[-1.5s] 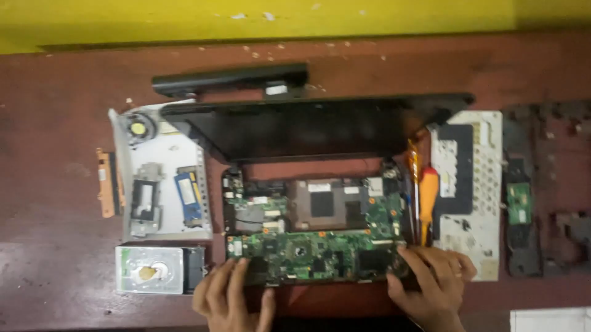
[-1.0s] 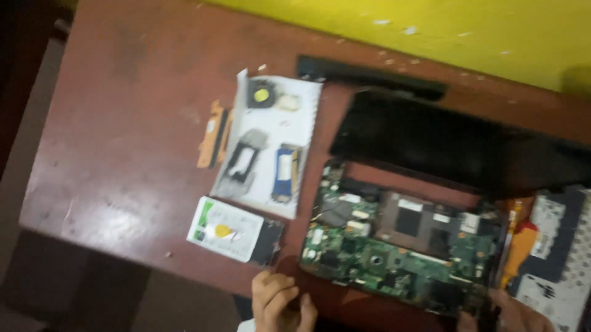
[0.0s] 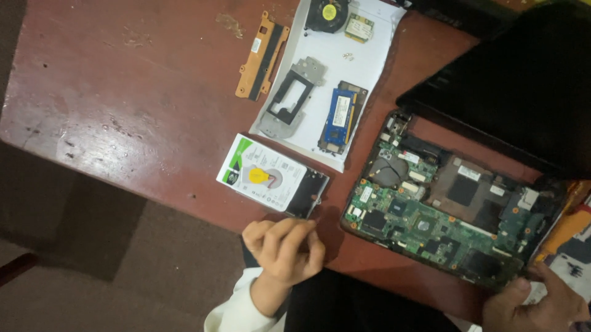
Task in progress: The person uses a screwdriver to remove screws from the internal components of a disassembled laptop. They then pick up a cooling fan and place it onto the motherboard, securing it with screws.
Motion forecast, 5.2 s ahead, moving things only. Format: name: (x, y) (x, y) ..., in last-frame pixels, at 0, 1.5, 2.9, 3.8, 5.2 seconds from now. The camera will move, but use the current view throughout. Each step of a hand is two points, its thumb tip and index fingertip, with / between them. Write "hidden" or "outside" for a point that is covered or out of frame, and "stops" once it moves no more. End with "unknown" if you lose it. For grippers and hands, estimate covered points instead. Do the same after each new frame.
orange screwdriver with red cap: (560, 235) (560, 235) outside outside outside
tiny dark screw: hidden hidden (528, 239) (529, 233) (509, 280)
left hand: (312, 230)/(310, 224) (303, 204)/(309, 211) (530, 217)/(518, 236) (535, 225)/(544, 232) (458, 252)/(495, 232)
right hand: (520, 276)/(537, 268) (572, 304)/(566, 285) outside outside outside

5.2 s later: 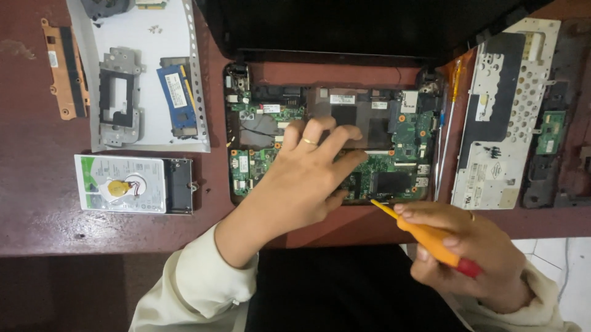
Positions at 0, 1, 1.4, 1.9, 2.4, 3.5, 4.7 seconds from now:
orange screwdriver with red cap: (428, 239) (408, 240) (395, 239) (398, 244) (400, 233) (400, 245) (506, 141)
left hand: (341, 187)/(361, 154) (385, 234)/(430, 207) (393, 242)/(388, 246) (389, 234)/(402, 239) (388, 226)/(401, 234) (386, 239)/(390, 250) (356, 215)/(375, 159)
right hand: (422, 247)/(443, 238) (440, 305)/(412, 255) (454, 270)/(394, 257) (441, 277)/(398, 261) (381, 251)/(374, 240) outside/(379, 240) (524, 99)/(504, 102)

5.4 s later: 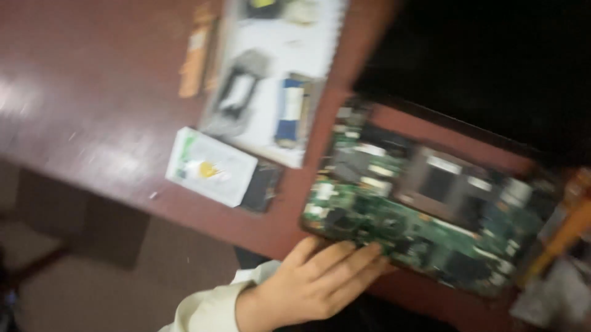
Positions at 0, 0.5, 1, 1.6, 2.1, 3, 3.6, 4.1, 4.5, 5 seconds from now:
orange screwdriver with red cap: hidden hidden (566, 237) outside outside outside outside outside (377, 300) (359, 306)
tiny dark screw: hidden hidden hidden (541, 268) (539, 259) (531, 252) (505, 251) hidden hidden hidden
left hand: (358, 278)/(382, 259) (270, 217)/(266, 214) (294, 220)/(293, 217) (548, 261)/(526, 259) (539, 255)/(526, 253) (529, 244)/(518, 247) (500, 249)/(497, 252) (351, 203)/(361, 188) (333, 171)/(339, 170) (330, 176)/(339, 168)

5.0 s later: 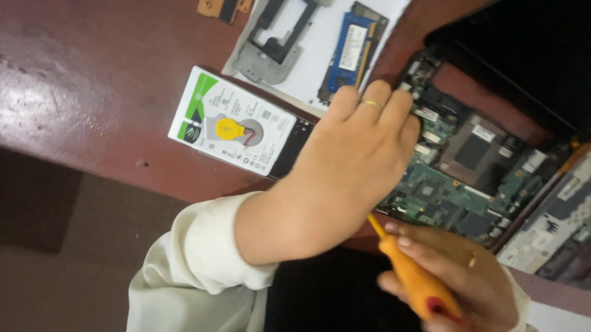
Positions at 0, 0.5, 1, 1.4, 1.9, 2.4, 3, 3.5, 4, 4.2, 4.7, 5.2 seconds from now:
orange screwdriver with red cap: (411, 272) (436, 266) (438, 249) (444, 246) (449, 263) (430, 248) (429, 248) (432, 257) (419, 262) (426, 274) (448, 287) (480, 269)
left hand: (393, 137)/(399, 128) (414, 288)/(441, 260) (421, 267)/(458, 256) (427, 255)/(437, 257) (437, 258)/(433, 254) (429, 292)/(491, 245) (416, 269)/(508, 234) (419, 262)/(473, 253) (408, 267)/(418, 259) (373, 251)/(417, 190) (334, 193)/(385, 152) (329, 177)/(372, 138)
right hand: (392, 287)/(402, 239) (408, 297)/(449, 250) (442, 286)/(438, 267) (432, 321)/(467, 252) outside/(454, 252) (404, 296)/(451, 255) (421, 296)/(451, 267) (455, 319)/(437, 285) (434, 318)/(397, 303) outside/(412, 305) outside/(420, 323) (471, 293)/(469, 280)

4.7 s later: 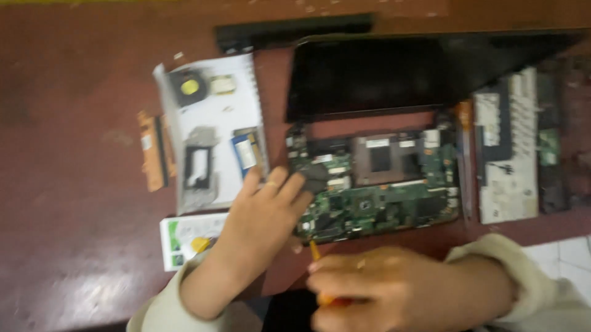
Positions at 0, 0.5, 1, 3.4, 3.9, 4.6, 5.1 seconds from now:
orange screwdriver with red cap: (323, 281) (328, 257) (480, 164) hidden hidden (468, 156) (468, 156)
small laptop cooling fan: (189, 87) (189, 87) (189, 87) (189, 87) (189, 87) (184, 87) (297, 199)
left hand: (295, 243)/(304, 198) (289, 233)/(298, 190) (277, 248)/(281, 196) (219, 161)/(196, 126) (234, 182)/(192, 128) (198, 103)/(168, 69) (293, 228)/(285, 187)
right hand: (340, 321)/(322, 316) (349, 277)/(344, 269) (484, 128)/(481, 107) unknown

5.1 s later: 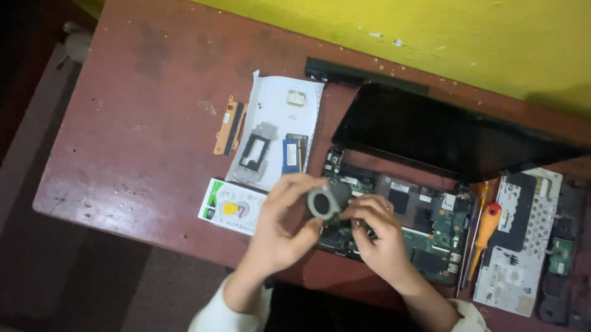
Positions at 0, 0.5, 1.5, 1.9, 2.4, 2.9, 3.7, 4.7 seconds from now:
small laptop cooling fan: (324, 203) (341, 208) (344, 203) (351, 183) (340, 188) (339, 191) stops
left hand: (317, 217)/(324, 183) (335, 226)/(342, 174) (337, 193)/(348, 187) (338, 221)/(326, 210) (338, 228)/(334, 224) (344, 233)/(342, 229) (345, 229)/(342, 227) (348, 237)/(337, 224)
right hand: (355, 219)/(344, 216) (364, 207)/(360, 185) (348, 210)/(348, 182) (357, 188)/(362, 176) (347, 185)/(350, 179) (348, 184)/(348, 180) (346, 184)/(346, 182) (355, 188)/(350, 183)

